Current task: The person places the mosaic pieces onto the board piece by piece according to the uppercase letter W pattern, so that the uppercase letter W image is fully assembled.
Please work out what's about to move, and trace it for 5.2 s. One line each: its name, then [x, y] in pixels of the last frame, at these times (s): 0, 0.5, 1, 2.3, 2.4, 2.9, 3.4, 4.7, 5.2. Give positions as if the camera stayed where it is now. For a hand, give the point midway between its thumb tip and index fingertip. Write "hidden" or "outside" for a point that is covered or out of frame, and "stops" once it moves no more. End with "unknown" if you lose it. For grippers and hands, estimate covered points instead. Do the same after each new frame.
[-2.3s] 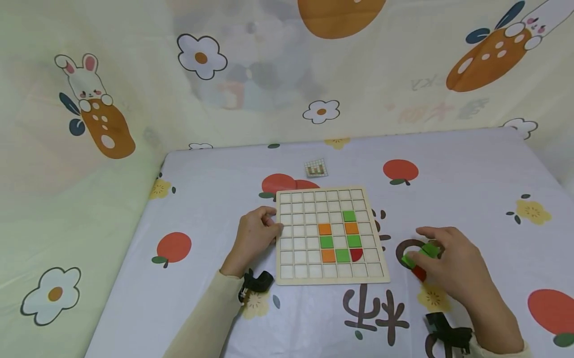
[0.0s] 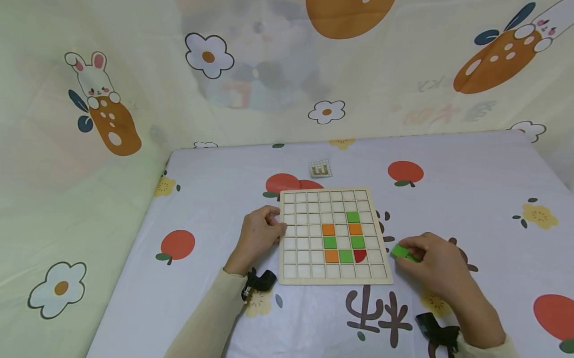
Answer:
green square tile: [400, 252] [375, 253] [348, 251] [321, 254] stops
right hand: [405, 252] [382, 252] [354, 250] [329, 253] [329, 253] [327, 254] [327, 255] [328, 253] [363, 251]

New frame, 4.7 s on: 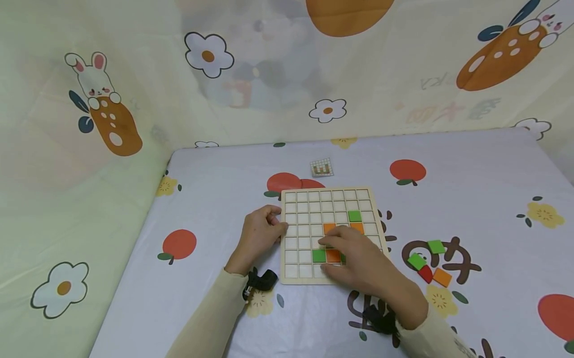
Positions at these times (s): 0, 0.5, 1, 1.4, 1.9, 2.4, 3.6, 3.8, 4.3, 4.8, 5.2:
red quarter-circle tile: [426, 274] [426, 274] [426, 274] [425, 271] [422, 269] [418, 272] [401, 267] [398, 267] [394, 263] [363, 253] [338, 250]
right hand: [330, 253] [365, 250] [420, 262] [430, 270] [426, 269] [423, 272] [407, 261] [404, 257] [400, 260] [372, 249] [347, 246]

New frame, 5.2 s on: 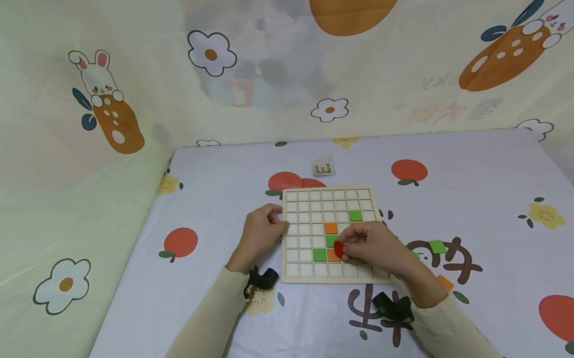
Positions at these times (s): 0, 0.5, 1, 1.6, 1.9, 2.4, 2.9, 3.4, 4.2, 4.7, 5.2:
red quarter-circle tile: [339, 249] [317, 248] [308, 249] [306, 253] stops
right hand: [348, 245] [327, 244] [318, 245] [316, 247] [316, 248] [316, 250] [315, 253] [313, 247] [358, 242] [399, 247] [416, 253]

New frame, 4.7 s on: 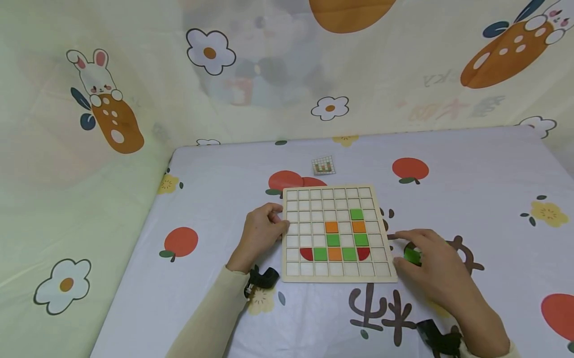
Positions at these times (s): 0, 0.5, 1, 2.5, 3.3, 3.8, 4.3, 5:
green square tile: [412, 256] [411, 254] [407, 256] [399, 250] [353, 236] [333, 236] [319, 236] [308, 239]
right hand: [400, 246] [417, 252] [412, 255] [405, 249] [359, 238] [340, 237] [328, 236] [317, 239]

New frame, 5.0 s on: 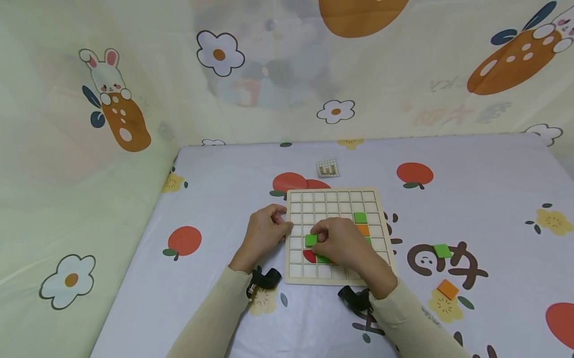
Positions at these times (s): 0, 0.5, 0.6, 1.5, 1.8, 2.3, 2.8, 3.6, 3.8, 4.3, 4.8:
right hand: [320, 241] [317, 242] [317, 242] [317, 242] [316, 244] [324, 243] [358, 245] [441, 268] [450, 272] [454, 286] [442, 285]

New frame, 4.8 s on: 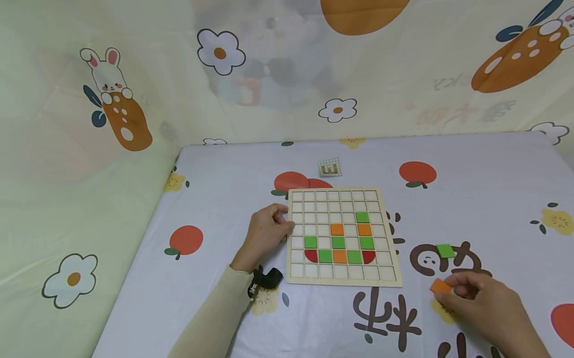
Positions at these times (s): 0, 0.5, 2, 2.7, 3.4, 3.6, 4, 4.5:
orange square tile: [440, 287] [430, 284] [416, 275] [397, 260] [374, 248] [369, 247] [357, 242] [342, 235]
right hand: [445, 286] [437, 276] [418, 274] [399, 258] [377, 248] [373, 246] [360, 242] [347, 235]

